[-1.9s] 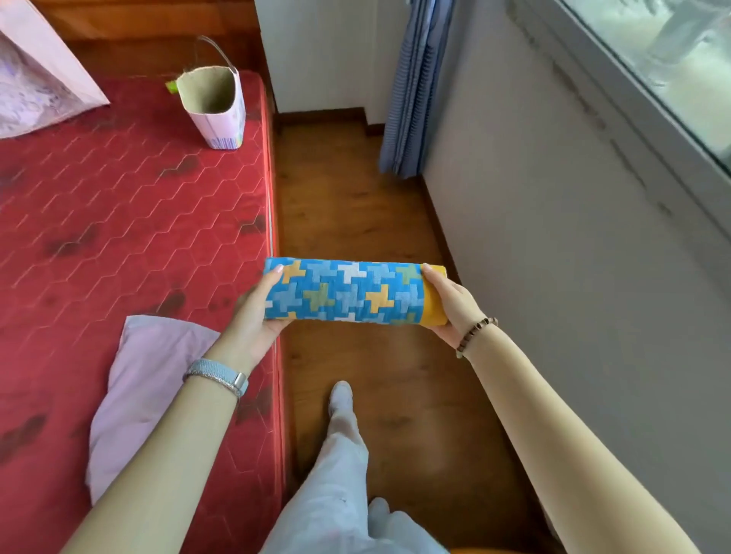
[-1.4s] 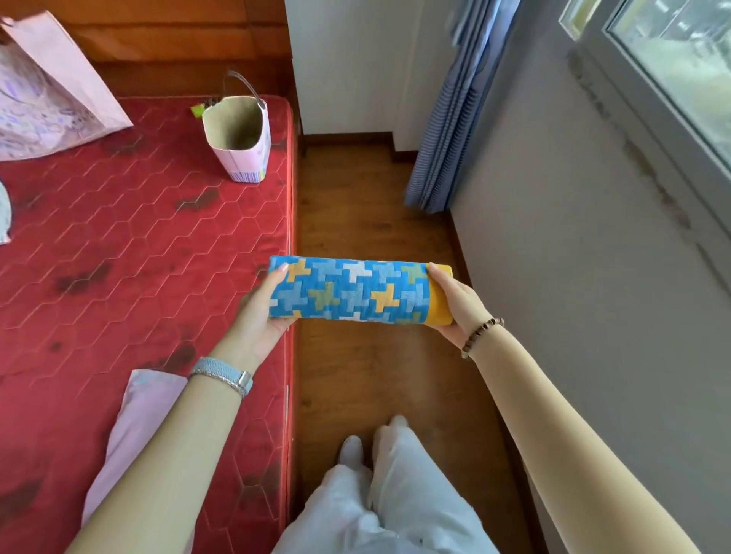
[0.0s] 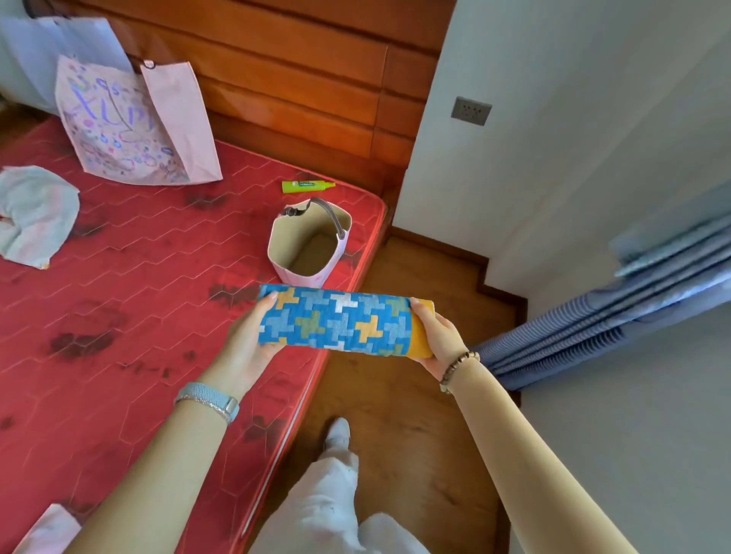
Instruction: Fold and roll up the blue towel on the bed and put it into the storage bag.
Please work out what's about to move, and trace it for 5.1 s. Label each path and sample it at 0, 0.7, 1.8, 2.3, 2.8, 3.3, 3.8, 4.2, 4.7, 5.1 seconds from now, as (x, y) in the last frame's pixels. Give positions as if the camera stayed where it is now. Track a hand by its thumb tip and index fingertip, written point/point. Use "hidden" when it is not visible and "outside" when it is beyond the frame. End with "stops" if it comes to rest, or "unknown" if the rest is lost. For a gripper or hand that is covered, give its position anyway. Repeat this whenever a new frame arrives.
blue patterned rolled towel: (345, 321) (345, 250) (337, 166) (351, 179) (332, 209) (317, 222) stops
left hand: (280, 295)/(296, 290) (292, 219)/(299, 221) (289, 161)/(292, 163) (267, 203)/(275, 210) (281, 237)/(288, 233) (292, 285)/(295, 272) (284, 252)/(289, 243) (265, 229)/(270, 225) (259, 209)/(264, 206) (260, 213)/(263, 213)
right hand: (409, 303)/(405, 313) (389, 214)/(389, 226) (367, 120)/(368, 124) (363, 137)/(376, 139) (334, 172)/(340, 170) (316, 193)/(318, 186) (314, 199)/(315, 187) (315, 195)/(311, 185) (314, 194)/(306, 187) (310, 189)/(306, 179)

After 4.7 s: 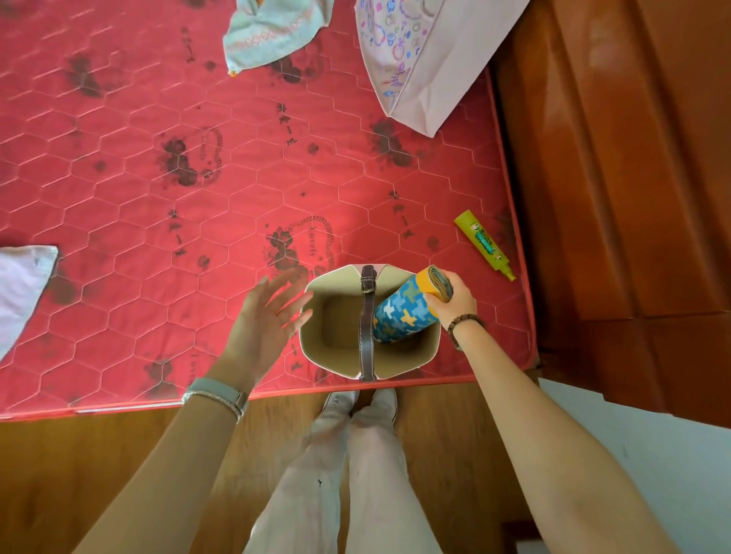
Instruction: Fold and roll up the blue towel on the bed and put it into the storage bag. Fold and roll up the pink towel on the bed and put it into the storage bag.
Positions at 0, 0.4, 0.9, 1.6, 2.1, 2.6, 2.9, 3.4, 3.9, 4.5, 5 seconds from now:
left hand: (269, 278)/(296, 273) (265, 284)/(291, 277) (115, 316)/(155, 294) outside outside outside outside outside outside outside (9, 343)/(1, 323)
right hand: (425, 297)/(437, 274) (423, 289)/(446, 268) (393, 229)/(394, 206) outside outside outside outside outside outside outside (14, 259)/(28, 261)

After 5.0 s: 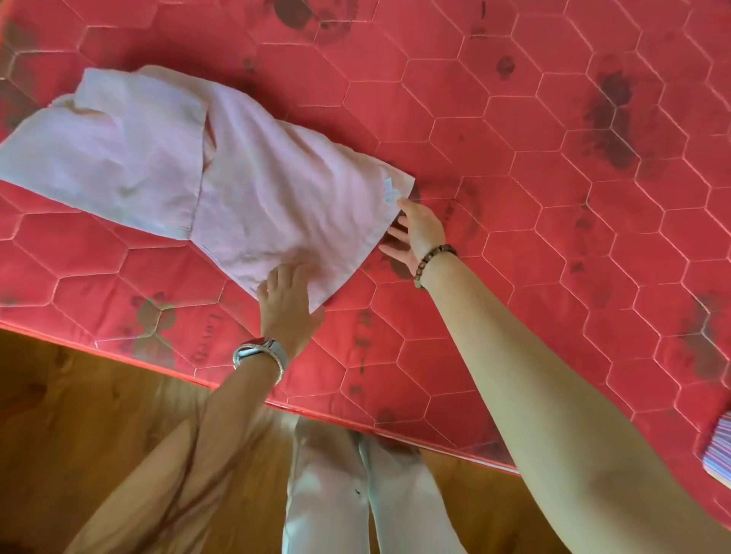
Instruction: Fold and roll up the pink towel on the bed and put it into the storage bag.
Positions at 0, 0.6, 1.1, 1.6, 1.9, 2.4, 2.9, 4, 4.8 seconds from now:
pink towel: (217, 177) (210, 177) (247, 158) outside hidden hidden (436, 182) (404, 193) (392, 214)
left hand: (321, 314)/(310, 275) (298, 272)/(296, 266) (233, 169)/(243, 166) unknown
right hand: (395, 202)/(397, 206) (401, 221)/(393, 188) (482, 114)/(472, 106) unknown

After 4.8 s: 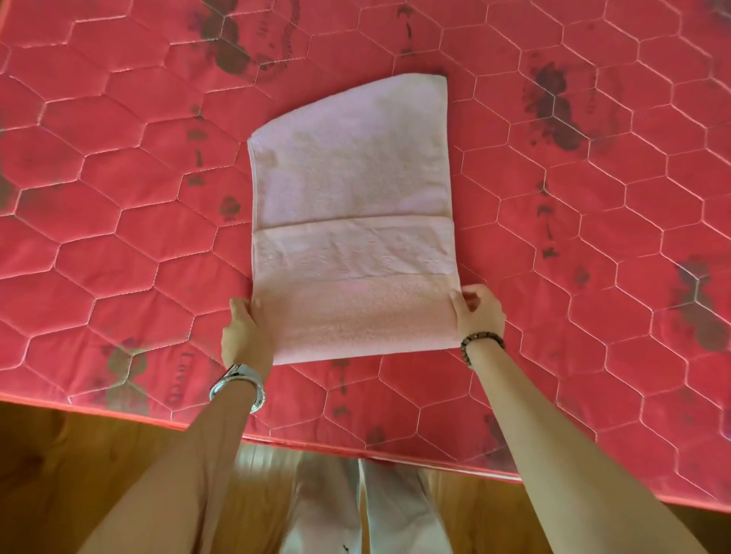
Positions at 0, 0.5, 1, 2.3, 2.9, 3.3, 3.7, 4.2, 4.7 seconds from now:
pink towel: (354, 228) (353, 235) (352, 237) (356, 231) (356, 272) stops
left hand: (250, 300)/(251, 315) (259, 244)/(257, 240) (258, 187)/(264, 203) (252, 109)/(270, 88) (260, 224)/(255, 216) (271, 232)/(269, 215) (258, 317)/(271, 302) (255, 328)/(263, 316) (257, 322)/(268, 299)
right hand: (456, 290)/(458, 291) (442, 240)/(450, 240) (438, 193)/(454, 188) (437, 106)/(434, 115) (444, 227)/(455, 221) (441, 215)/(438, 197) (481, 286)/(472, 280) (464, 318)/(450, 303) (466, 323)/(449, 299)

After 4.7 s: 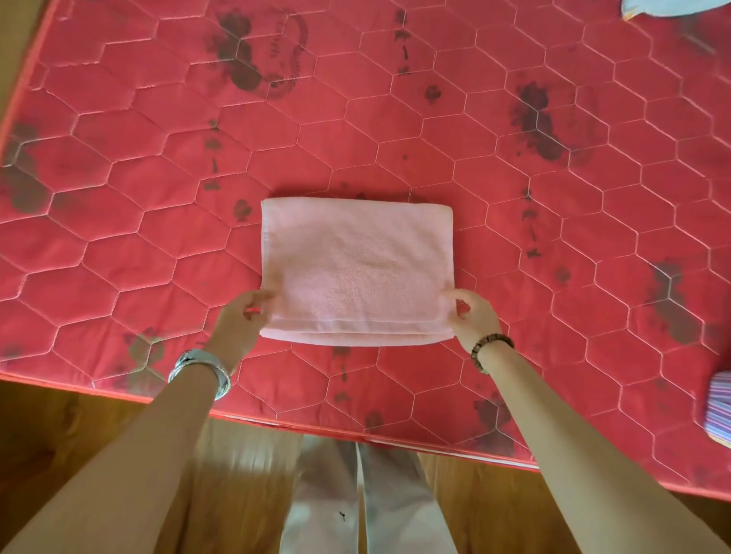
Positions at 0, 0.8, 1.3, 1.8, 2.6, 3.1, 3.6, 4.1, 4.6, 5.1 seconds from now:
pink towel: (358, 272) (356, 274) (356, 274) (356, 274) (356, 274) (358, 277) (355, 289) (359, 268) (342, 267) (342, 266)
left hand: (266, 313)/(276, 292) (310, 279)/(323, 244) (327, 232)/(314, 201) (337, 259)/(329, 226) (275, 284)/(259, 269) (282, 302)/(276, 295) (263, 266)/(262, 256) (276, 293)/(268, 292) (279, 333)/(273, 301) (255, 361)/(284, 334)
right hand: (456, 314)/(440, 293) (397, 267)/(395, 233) (384, 233)/(397, 204) (369, 265)/(376, 234) (352, 294)/(357, 260) (301, 300)/(303, 285) (398, 333)/(417, 339) (425, 259)/(425, 246) (408, 277)/(410, 269) (414, 363)/(392, 330)

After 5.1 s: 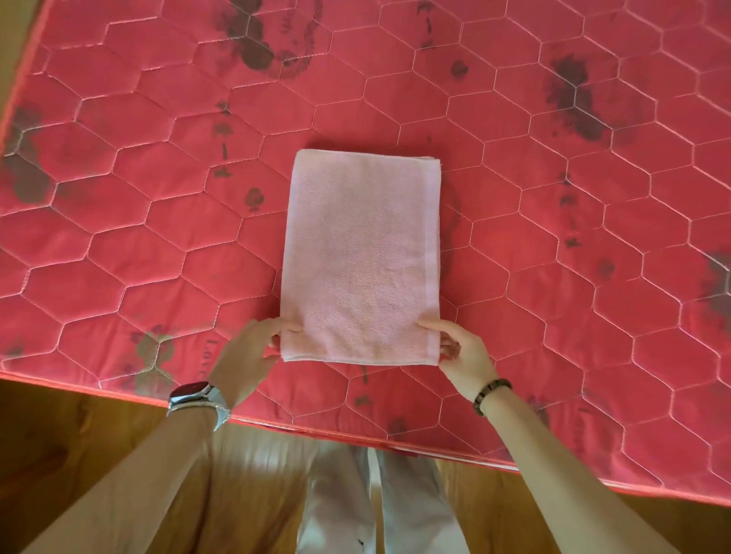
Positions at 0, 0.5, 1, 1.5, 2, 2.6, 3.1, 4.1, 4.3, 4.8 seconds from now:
pink towel: (362, 258) (365, 248) (369, 242) (368, 244) (369, 243) (377, 265) (376, 263) (377, 263) (376, 259) (375, 251)
left hand: (270, 362)/(301, 333) (290, 310)/(290, 319) (296, 275)/(289, 296) (292, 286)/(306, 280) (302, 307)/(309, 279) (305, 271)/(303, 284) (307, 274)/(315, 272) (317, 266)/(319, 261) (315, 245)/(305, 269) (311, 225)/(307, 232)
right hand: (443, 365)/(418, 328) (437, 310)/(439, 309) (445, 283)/(444, 306) (441, 299)/(423, 287) (432, 314)/(429, 281) (445, 284)/(451, 299) (443, 286)/(434, 283) (447, 264)/(448, 250) (448, 240)/(447, 248) (445, 221)/(448, 238)

